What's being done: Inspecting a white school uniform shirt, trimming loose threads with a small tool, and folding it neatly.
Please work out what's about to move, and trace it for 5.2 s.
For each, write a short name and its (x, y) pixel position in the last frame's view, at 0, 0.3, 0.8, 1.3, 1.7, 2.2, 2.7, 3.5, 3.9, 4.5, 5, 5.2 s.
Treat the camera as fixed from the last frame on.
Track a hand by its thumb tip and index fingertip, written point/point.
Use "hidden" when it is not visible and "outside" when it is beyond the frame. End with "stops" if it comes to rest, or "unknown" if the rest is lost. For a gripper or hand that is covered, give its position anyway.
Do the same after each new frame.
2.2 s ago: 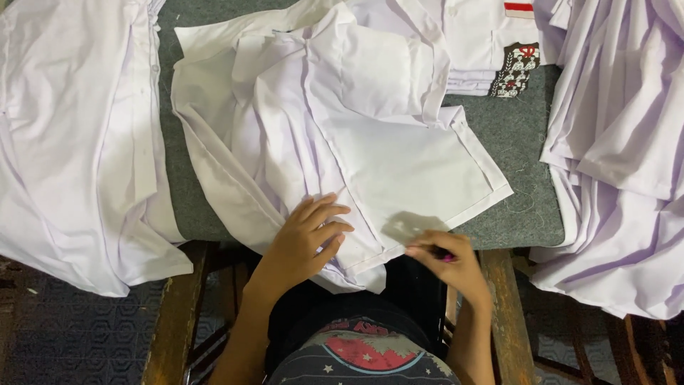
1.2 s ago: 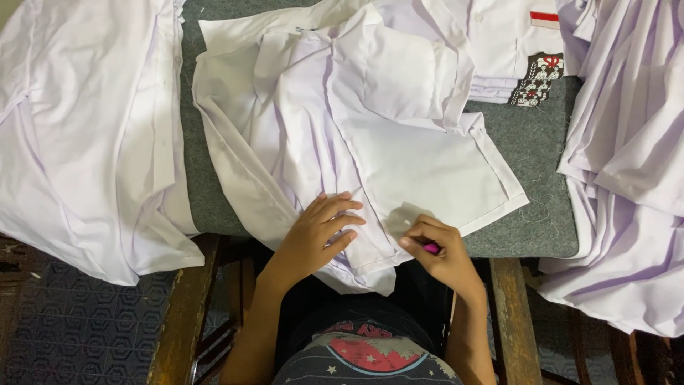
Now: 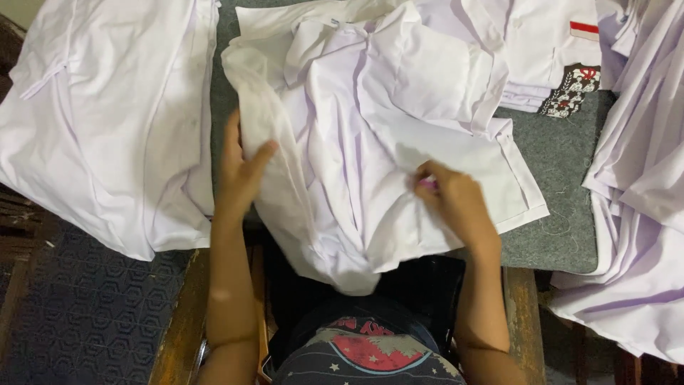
white school uniform shirt: (369, 150) (358, 144) (383, 110) (393, 111) (390, 119) (391, 120) (391, 120) (382, 132) (375, 130) (373, 126) (388, 137) (391, 148)
pink and black thread snips: (429, 184) (511, 137) (558, 130) (496, 195) (499, 219) (500, 233) (475, 231) (543, 218) (548, 211) (516, 221) (511, 243) (548, 227)
left hand: (274, 143)/(241, 105) (241, 69)/(204, 26) (240, 5)/outside (375, 252)/(381, 235) (295, 206)/(312, 215) (316, 234)/(340, 221) (405, 214)/(411, 180) (307, 210)/(303, 195) (201, 183)/(207, 177) (270, 189)/(262, 175) (407, 298)/(426, 298) (475, 322)/(498, 324)
right hand: (415, 191)/(415, 179) (500, 126)/(504, 127) (545, 122)/(547, 119) (470, 188)/(490, 173) (489, 210)/(491, 204) (482, 221)/(479, 209) (462, 228)/(461, 218) (537, 200)/(538, 194) (541, 200)/(546, 191) (501, 216)/(502, 208) (492, 238)/(484, 242) (540, 212)/(531, 213)

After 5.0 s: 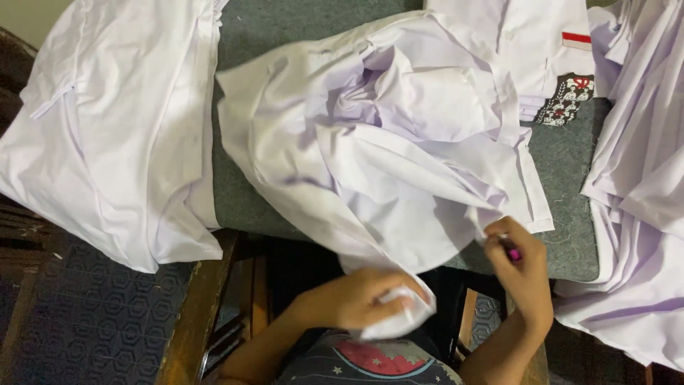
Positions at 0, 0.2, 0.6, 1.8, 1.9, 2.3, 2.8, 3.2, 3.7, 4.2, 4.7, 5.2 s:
white school uniform shirt: (385, 144) (387, 155) (396, 149) (410, 169) (403, 173) (429, 170) (422, 159) (416, 159) (414, 162) (413, 163) (397, 171) (407, 161)
pink and black thread snips: (510, 248) (547, 232) (529, 290) (578, 230) (585, 233) (653, 250) (647, 242) (538, 228) (446, 213) (476, 275) (554, 212) (577, 208)
left hand: (406, 304)/(425, 304) (474, 328)/(498, 329) (487, 249)/(510, 225) (187, 178)/(197, 180) (186, 196)/(191, 189) (275, 125)/(263, 136) (276, 110)/(262, 129) (278, 132)/(265, 146) (276, 158)/(262, 170) (277, 189)/(267, 193) (221, 199)/(225, 216) (297, 72)/(260, 105)
right hand: (491, 243)/(483, 247) (538, 217)/(529, 218) (477, 297)/(508, 244) (552, 202)/(568, 250) (560, 208)/(555, 220) (640, 225)/(629, 240) (640, 217)/(628, 222) (499, 193)/(503, 198) (404, 194)/(406, 190) (429, 266)/(424, 268) (538, 188)/(533, 178) (547, 193)/(555, 205)

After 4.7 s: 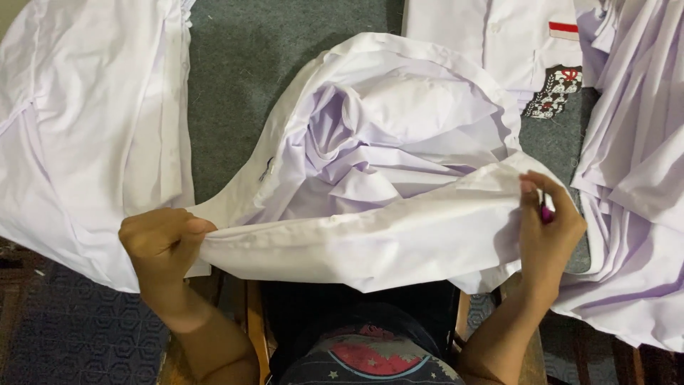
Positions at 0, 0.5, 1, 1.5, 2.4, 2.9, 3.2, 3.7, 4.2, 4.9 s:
white school uniform shirt: (385, 176) (395, 163) (408, 154) (385, 96) (394, 114) (372, 148) (379, 161) (378, 159) (369, 165) (373, 163)
pink and black thread snips: (545, 210) (576, 204) (619, 174) (617, 84) (631, 195) (608, 289) (617, 264) (607, 232) (639, 243) (639, 243)
left hand: (199, 222)/(206, 236) (273, 79)/(236, 115) (315, 88)/(286, 83) (248, 26)/outside (214, 204)/(221, 197) (228, 316)/(253, 319) (259, 276)/(267, 259) (204, 206)/(200, 207) (182, 216)/(176, 201) (217, 165)/(225, 188)
right hand: (528, 186)/(523, 175) (536, 187)/(545, 198) (578, 159)/(594, 163) (574, 85)/(597, 75) (587, 153)/(583, 181) (553, 254)/(559, 239) (559, 230)/(580, 233) (573, 228)/(558, 256) (510, 271)/(520, 288) (508, 249)/(499, 265)

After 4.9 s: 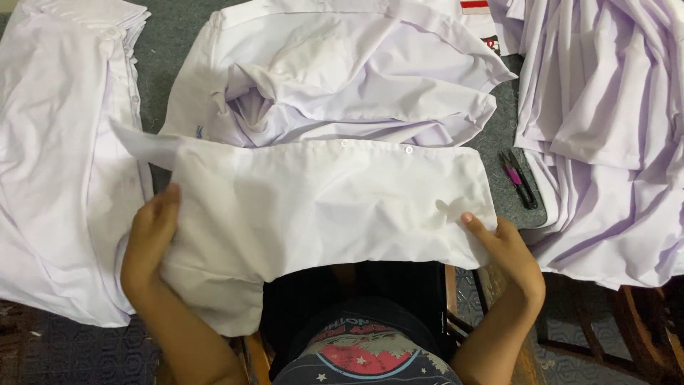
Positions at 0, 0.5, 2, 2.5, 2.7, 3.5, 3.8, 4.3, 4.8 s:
white school uniform shirt: (331, 160) (314, 114) (334, 142) (334, 149) (334, 147) (321, 147) stops
left hand: (174, 185)/(189, 208) (115, 108)/(54, 72) (156, 209)/(168, 235) (166, 218)/(159, 235) (157, 199)/(148, 207) (149, 130)/(152, 162) (147, 128)/(148, 159) (149, 132)/(139, 150) (146, 135)/(135, 154)
right hand: (465, 215)/(462, 233) (511, 105)/(518, 90) (541, 171)/(538, 187) (525, 207)/(530, 204) (515, 181)/(520, 190) (466, 166)/(459, 164) (463, 159)/(459, 164) (514, 190)/(501, 164) (551, 144)/(529, 150)

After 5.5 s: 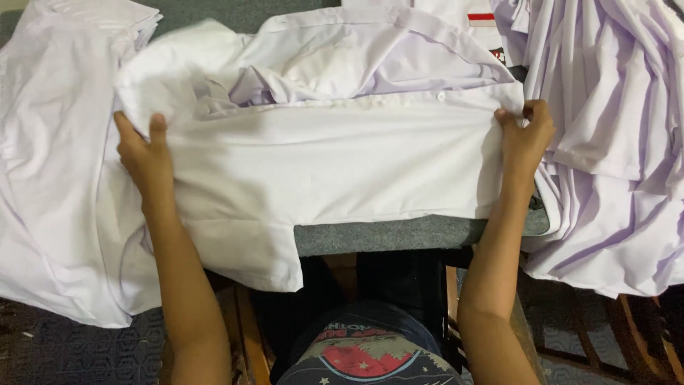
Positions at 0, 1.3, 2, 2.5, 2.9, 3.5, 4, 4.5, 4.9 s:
left hand: (160, 110)/(137, 111) (295, 234)/(316, 222) (376, 189)/(370, 157) (374, 193)/(369, 161) (379, 195)/(379, 164) (464, 229)/(468, 198) (448, 212)/(456, 186) (433, 202)/(437, 171) (432, 201)/(436, 171)
right hand: (500, 113)/(518, 108) (527, 222)/(532, 224) (391, 193)/(393, 166) (438, 197)/(447, 169) (491, 220)/(511, 196) (486, 220)/(499, 199) (472, 201)/(472, 185) (483, 185)/(489, 171) (492, 187)/(507, 172)

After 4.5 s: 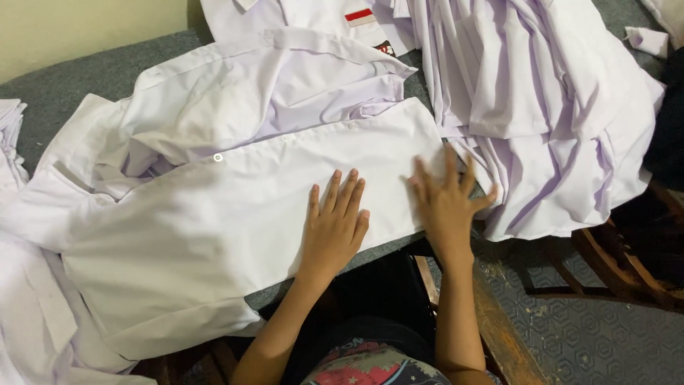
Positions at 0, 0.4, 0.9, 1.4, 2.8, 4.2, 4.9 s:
white school uniform shirt: (248, 176) (248, 176) (248, 176) (248, 176) (248, 176) (254, 196) (282, 176)
left hand: (367, 213)/(363, 181) (366, 212)/(362, 181) (367, 215)/(364, 183) (381, 252)/(388, 219) (126, 285)/(104, 267) (84, 350)/(90, 355) (88, 138)/(80, 118)
right hand: (412, 179)/(415, 161) (422, 177)/(432, 157) (455, 171)/(467, 152) (408, 203)/(407, 183) (259, 316)/(256, 315) (470, 198)/(489, 191) (388, 73)/(413, 61)

